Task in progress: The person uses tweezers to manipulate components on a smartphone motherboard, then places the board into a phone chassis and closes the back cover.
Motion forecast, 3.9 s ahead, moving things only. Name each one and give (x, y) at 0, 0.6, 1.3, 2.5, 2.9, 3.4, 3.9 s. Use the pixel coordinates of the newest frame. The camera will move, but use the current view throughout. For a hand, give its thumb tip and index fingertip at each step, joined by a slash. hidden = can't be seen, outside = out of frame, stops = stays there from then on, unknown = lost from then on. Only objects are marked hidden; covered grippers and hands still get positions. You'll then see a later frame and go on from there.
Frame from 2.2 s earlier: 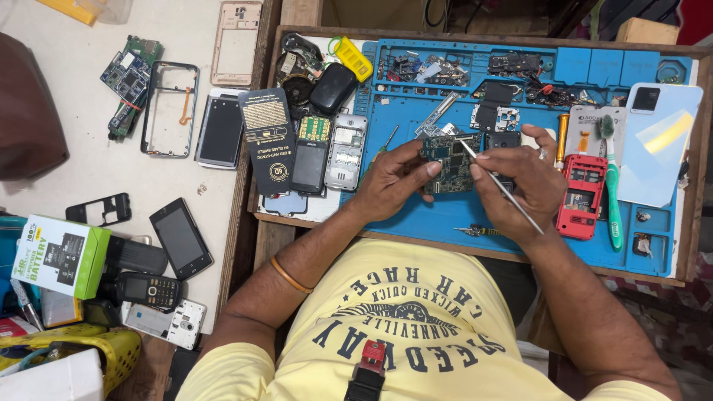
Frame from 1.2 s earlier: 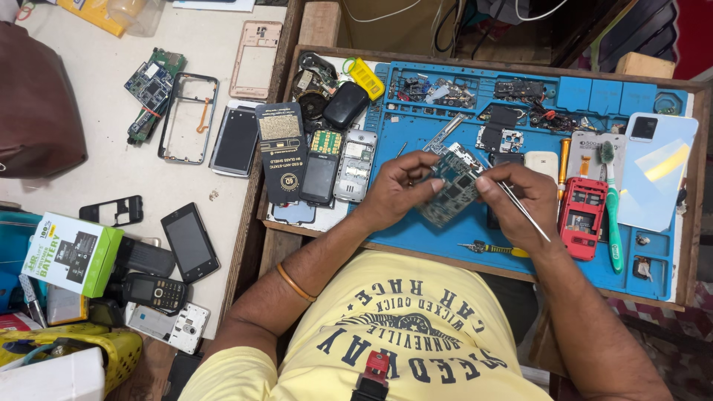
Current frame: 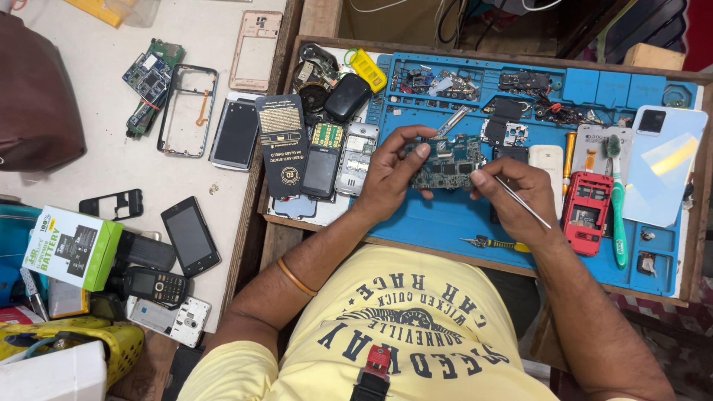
dark green smartphone motherboard: (446, 163) (453, 163) (452, 165) (464, 153) stops
metal tweezers: (519, 199) (523, 200) (532, 195) (546, 193) (535, 192) (541, 194) (541, 193)
left hand: (424, 150)/(434, 132) (436, 166)/(445, 155) (435, 165)/(444, 154) (425, 152)/(432, 135) (426, 150)/(434, 141) (428, 154)/(437, 133) (426, 155)/(437, 132)
right hand: (477, 177)/(473, 182) (483, 173)/(475, 179) (483, 175)/(478, 173) (494, 167)/(503, 164) (487, 169)/(497, 165) (491, 166)/(501, 163) (493, 166)/(500, 162)

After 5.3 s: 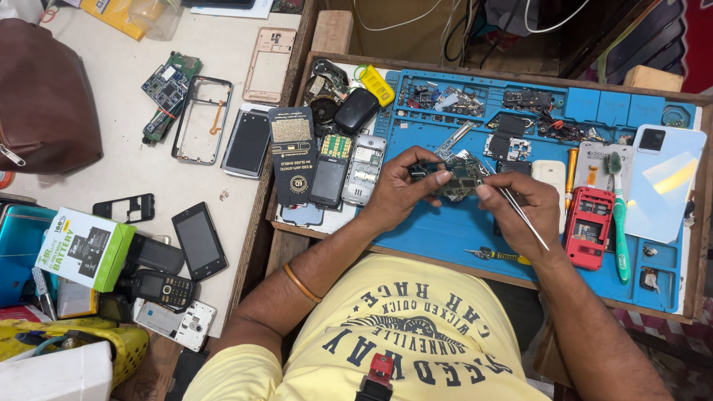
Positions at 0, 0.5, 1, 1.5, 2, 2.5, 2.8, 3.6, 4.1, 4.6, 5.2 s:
dark green smartphone motherboard: (450, 177) (450, 178) (447, 178) (447, 178) (457, 175) (460, 197) (454, 203) (427, 163) (432, 170) stops
metal tweezers: (516, 207) (516, 207) (521, 214) (522, 212) (534, 204) (534, 205) (525, 209) (496, 219) (498, 212) (507, 205) (502, 212)
left hand: (444, 176)/(442, 168) (443, 177)/(443, 167) (443, 178)/(442, 168) (442, 175)/(442, 162) (444, 193)/(460, 162) (436, 228)/(460, 177) (434, 240)/(449, 183) (392, 141)/(447, 133) (400, 142)/(455, 144) (398, 143)/(458, 146) (393, 144)/(453, 146)
right hand: (481, 191)/(480, 185) (479, 191)/(481, 182) (473, 193)/(481, 186) (472, 195)/(480, 186) (487, 180)/(490, 174) (488, 182)/(482, 181) (478, 189)/(472, 184) (469, 203)/(477, 184) (468, 199)/(471, 181) (480, 190)/(489, 179) (473, 197)/(480, 188)

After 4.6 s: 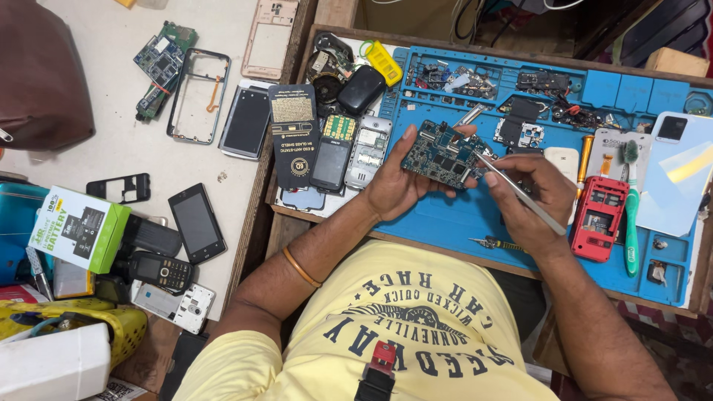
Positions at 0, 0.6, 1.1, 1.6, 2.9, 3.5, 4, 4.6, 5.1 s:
dark green smartphone motherboard: (441, 155) (439, 155) (436, 154) (437, 155) (445, 166) (452, 170) (437, 158) (444, 169) (443, 168)
metal tweezers: (519, 193) (513, 199) (499, 207) (499, 208) (480, 223) (497, 210) (496, 207) (489, 210) (506, 209)
left hand: (407, 124)/(470, 129) (402, 124)/(465, 129) (398, 124)/(462, 127) (402, 125)/(464, 130) (417, 138)/(471, 145) (427, 147)/(473, 143) (403, 129)/(458, 130) (416, 136)/(468, 144) (412, 138)/(466, 143)
right hand: (491, 176)/(501, 164) (483, 183)/(491, 174) (475, 189)/(481, 179) (476, 191)/(482, 184) (457, 202)/(463, 197) (471, 190)/(479, 183) (471, 189)/(477, 180) (465, 194)/(470, 186) (479, 188)/(488, 181)

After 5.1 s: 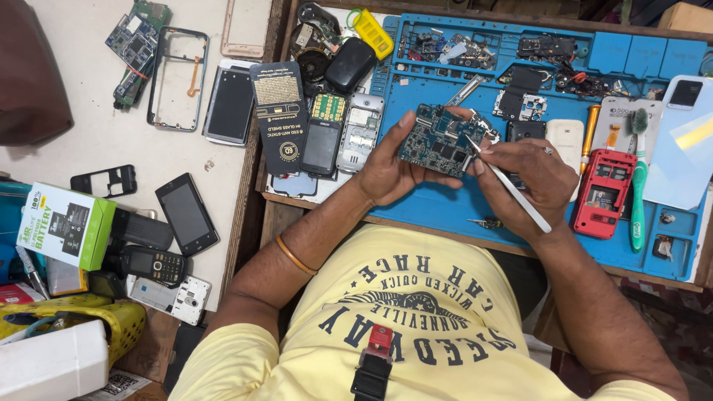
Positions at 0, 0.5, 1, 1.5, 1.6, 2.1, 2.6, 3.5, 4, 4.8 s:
dark green smartphone motherboard: (440, 141) (451, 140) (452, 141) (445, 147) (444, 152) (442, 168) (443, 171) (419, 129) (422, 131) (426, 134)
metal tweezers: (508, 184) (511, 197) (505, 207) (498, 202) (495, 200) (485, 197) (484, 200) (500, 193) (500, 191) (485, 201)
left hand: (405, 109)/(465, 113) (440, 190)/(451, 90) (443, 195)/(457, 94) (415, 112)/(475, 124) (420, 114)/(475, 132) (432, 128)/(473, 154) (435, 136)/(470, 155) (382, 96)/(451, 96) (386, 105)/(451, 99) (397, 124)/(447, 100)
right hand: (479, 162)/(489, 155) (475, 177)/(483, 168) (465, 189)/(473, 180) (466, 185)/(476, 175) (465, 182)/(474, 176) (458, 177)/(465, 176) (459, 178)/(459, 175) (471, 170)/(480, 166) (467, 173)/(477, 168) (460, 173)/(469, 174)

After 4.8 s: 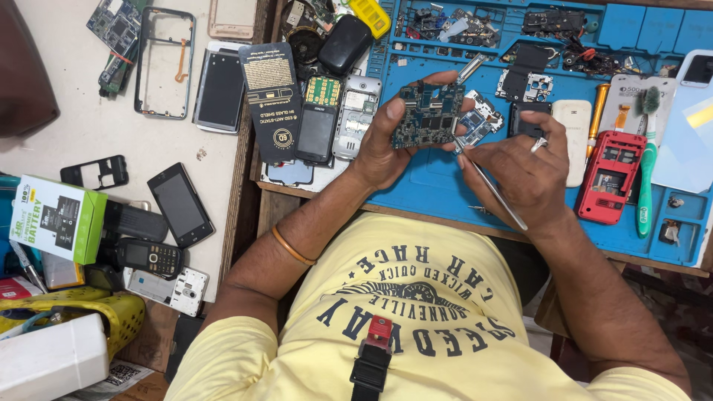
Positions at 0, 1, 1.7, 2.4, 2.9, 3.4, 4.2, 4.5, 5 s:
dark green smartphone motherboard: (427, 115) (447, 137) (465, 138) (463, 123) (463, 125) stops
metal tweezers: (489, 185) (521, 173) (540, 160) (572, 150) (564, 146) (565, 146) (564, 149) (562, 149) (552, 153)
left hand: (395, 104)/(449, 76) (410, 156)/(465, 91) (436, 177)/(468, 87) (449, 136)/(459, 88) (447, 137)/(456, 86) (448, 137)/(455, 89) (446, 138)/(452, 88) (446, 137)/(451, 87) (444, 132)/(445, 77)
right hand: (463, 156)/(472, 157) (477, 141)/(483, 134) (509, 122)/(515, 120) (512, 127)/(507, 127) (505, 137)/(509, 132) (510, 135)/(508, 131) (505, 139)/(507, 131) (498, 143)/(505, 136) (490, 147)/(492, 150)

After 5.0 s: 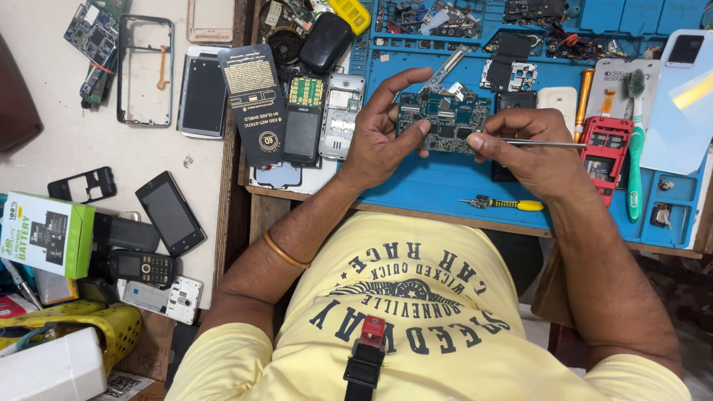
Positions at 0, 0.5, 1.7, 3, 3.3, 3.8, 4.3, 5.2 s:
dark green smartphone motherboard: (442, 123) (442, 116) (440, 109) (459, 99) (456, 108) (445, 113) (406, 90) (405, 97)
metal tweezers: (537, 143) (537, 144) (520, 158) (558, 136) (564, 133) (543, 140) (536, 125) (521, 116)
left hand: (427, 127)/(425, 72) (427, 120)/(418, 61) (425, 102)/(422, 85) (451, 137)/(438, 68) (454, 153)/(437, 60) (451, 157)/(438, 65) (386, 83)/(427, 42) (375, 70)/(457, 73)
right hand: (474, 140)/(477, 142) (474, 137)/(482, 138) (465, 136)/(476, 131) (497, 108)/(501, 109) (495, 110)/(496, 112) (479, 123)/(476, 127) (502, 104)/(504, 86) (508, 115)/(510, 89)

